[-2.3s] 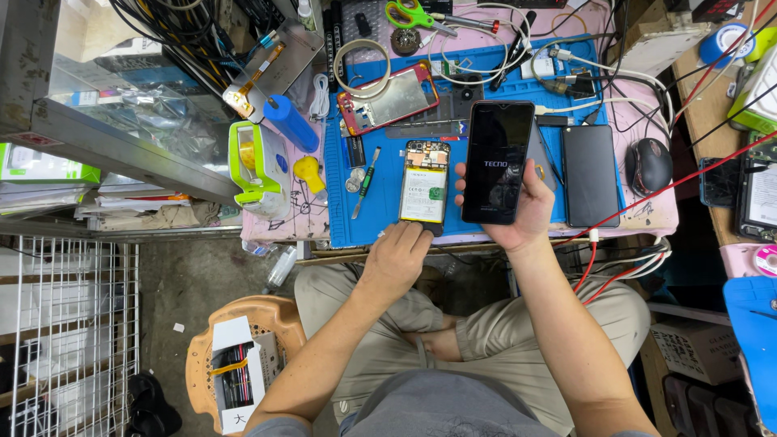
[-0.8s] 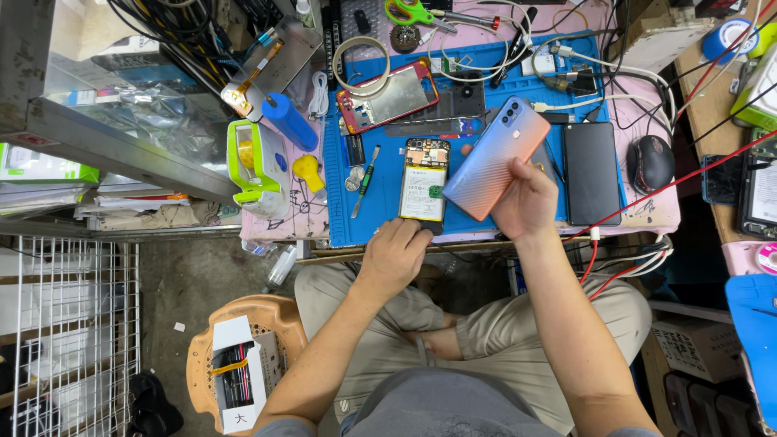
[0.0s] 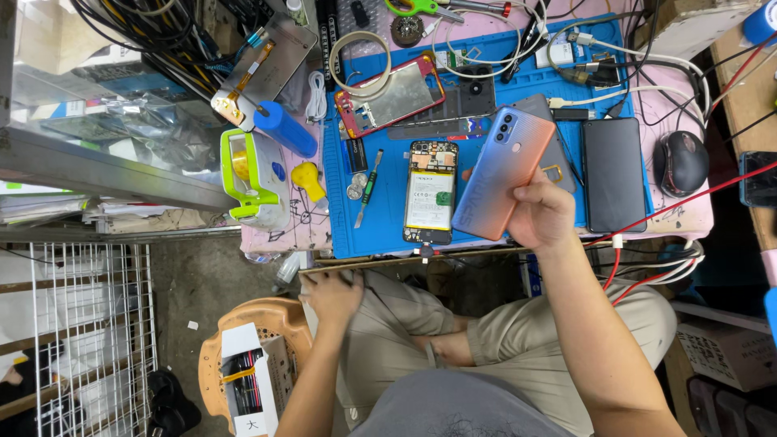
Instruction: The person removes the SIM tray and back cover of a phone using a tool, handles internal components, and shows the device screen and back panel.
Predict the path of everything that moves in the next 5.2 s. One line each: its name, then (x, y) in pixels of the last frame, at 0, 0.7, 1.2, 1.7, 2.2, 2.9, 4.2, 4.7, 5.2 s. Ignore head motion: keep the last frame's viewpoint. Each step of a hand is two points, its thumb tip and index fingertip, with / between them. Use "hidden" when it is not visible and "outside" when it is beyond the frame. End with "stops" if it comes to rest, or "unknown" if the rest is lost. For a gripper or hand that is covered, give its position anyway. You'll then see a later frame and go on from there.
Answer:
blue and orange Tecno smartphone: (504, 172) (498, 172) (496, 172) (497, 174) (500, 171) (501, 171) (495, 175) (505, 168) (521, 176)
right hand: (523, 194)/(493, 148) (510, 194)/(484, 152) (510, 193)/(483, 149) (511, 195)/(483, 153) (527, 184)/(487, 147) (515, 192)/(488, 147) (507, 199)/(485, 154) (514, 190)/(505, 139) (564, 187)/(513, 124)

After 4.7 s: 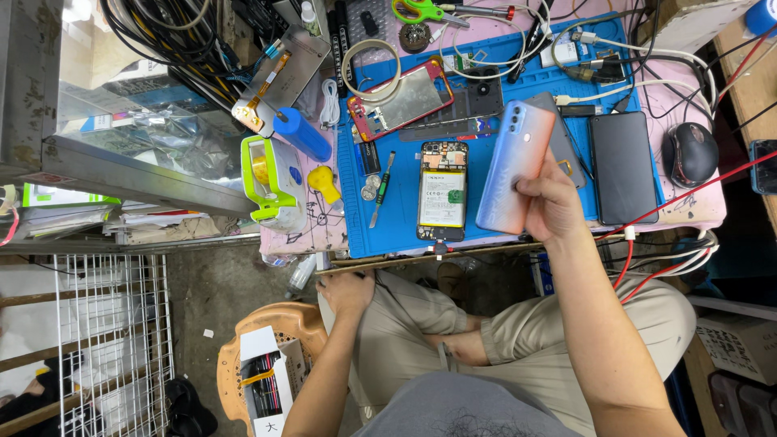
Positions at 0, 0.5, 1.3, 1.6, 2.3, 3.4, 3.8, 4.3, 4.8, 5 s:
blue and orange Tecno smartphone: (515, 168) (531, 173) (535, 160) stops
right hand: (525, 187)/(514, 139) (575, 181)/(522, 124) (573, 149)/(522, 128) (571, 153)/(518, 131) (572, 162)/(517, 131) stops

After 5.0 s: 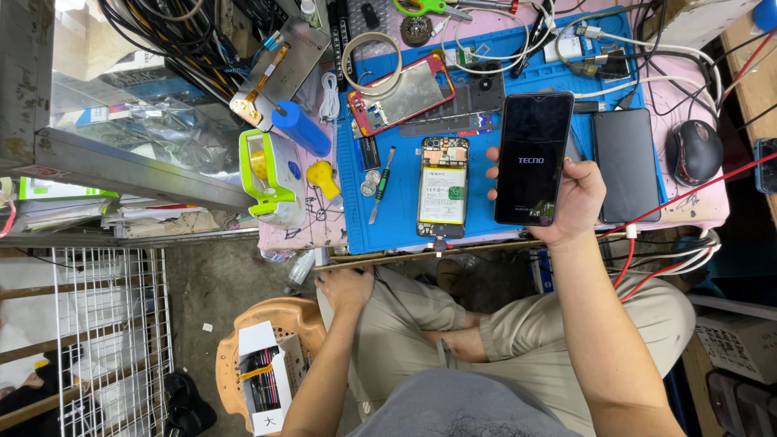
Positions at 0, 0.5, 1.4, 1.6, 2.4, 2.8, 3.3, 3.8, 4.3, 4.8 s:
blue and orange Tecno smartphone: (534, 159) (533, 158) (532, 157) (531, 157) (527, 156) (532, 145) (537, 130) (538, 131) (535, 128) (547, 126)
right hand: (572, 162)/(515, 126) (571, 160)/(516, 128) (569, 159)/(513, 129) (568, 158)/(512, 129) (564, 153)/(511, 130) (566, 146)/(520, 126) (575, 144)/(525, 116) (537, 193)/(523, 118) (536, 151)/(521, 121) (592, 134)/(527, 115)

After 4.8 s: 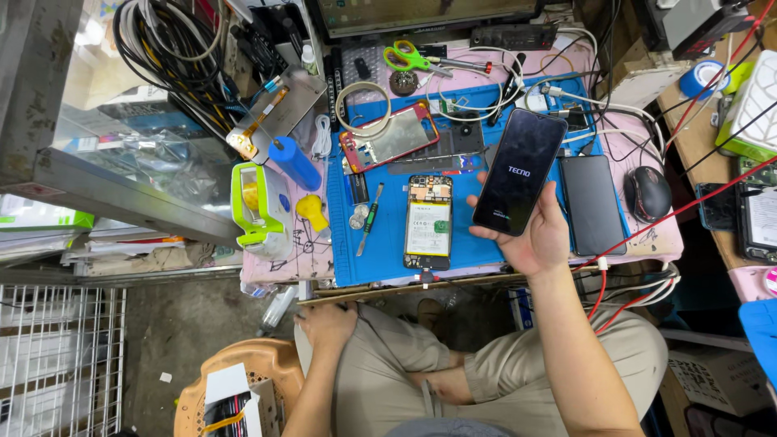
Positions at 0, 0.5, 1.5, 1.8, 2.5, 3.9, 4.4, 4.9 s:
blue and orange Tecno smartphone: (520, 172) (514, 178) (519, 195) (519, 196) (523, 183) (527, 168) (531, 171) (574, 115)
right hand: (558, 180)/(503, 162) (551, 185)/(499, 166) (550, 207)/(500, 178) (550, 211)/(498, 178) (538, 189)/(511, 187) (526, 193)/(509, 164) (551, 194)/(511, 167) (648, 119)/(544, 108)

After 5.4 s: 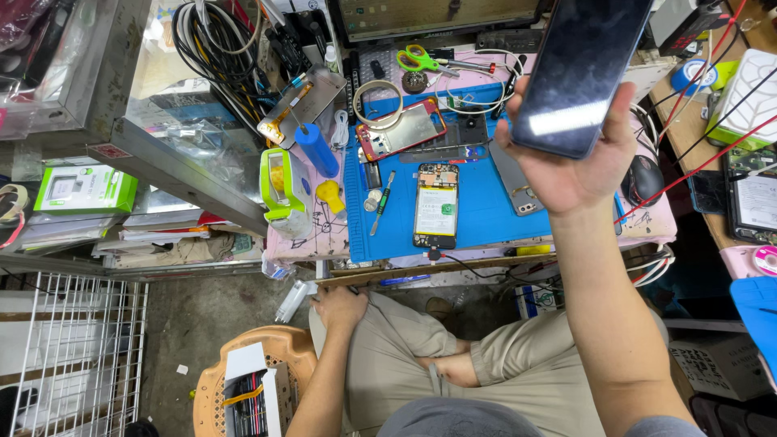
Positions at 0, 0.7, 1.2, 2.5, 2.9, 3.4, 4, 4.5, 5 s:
blue and orange Tecno smartphone: (583, 67) (588, 35) (580, 24) (573, 34) (577, 28) (598, 4) (603, 8) (600, 12) (582, 6)
right hand: (648, 87)/(558, 93) (635, 36)/(563, 47) (647, 18)/(555, 24) (615, 39)/(556, 23) (577, 36)/outside (597, 35)/(636, 25) (609, 44)/outside (606, 35)/(623, 64) (595, 22)/outside

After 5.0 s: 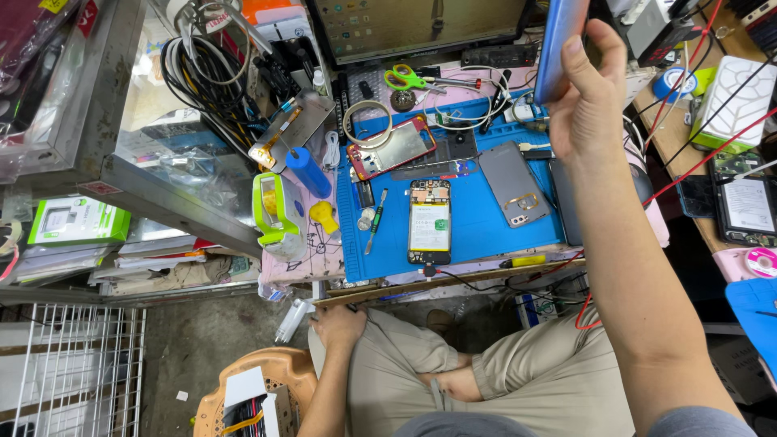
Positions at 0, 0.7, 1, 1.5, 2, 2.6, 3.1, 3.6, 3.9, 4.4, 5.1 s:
blue and orange Tecno smartphone: (562, 34) (579, 27) (585, 30) (595, 32) (587, 35) (584, 43) (585, 40) (602, 39) (605, 45) (606, 52) (593, 57)
right hand: (575, 48)/(599, 22) (619, 40)/(560, 32) (623, 41)/(572, 28) (635, 44)/(606, 26) (621, 50)/(594, 41) (615, 57)/(594, 36) (617, 52)/(592, 37) (620, 64)/(606, 74) (623, 66)/(610, 83) (619, 67)/(614, 89) (612, 78)/(625, 47)

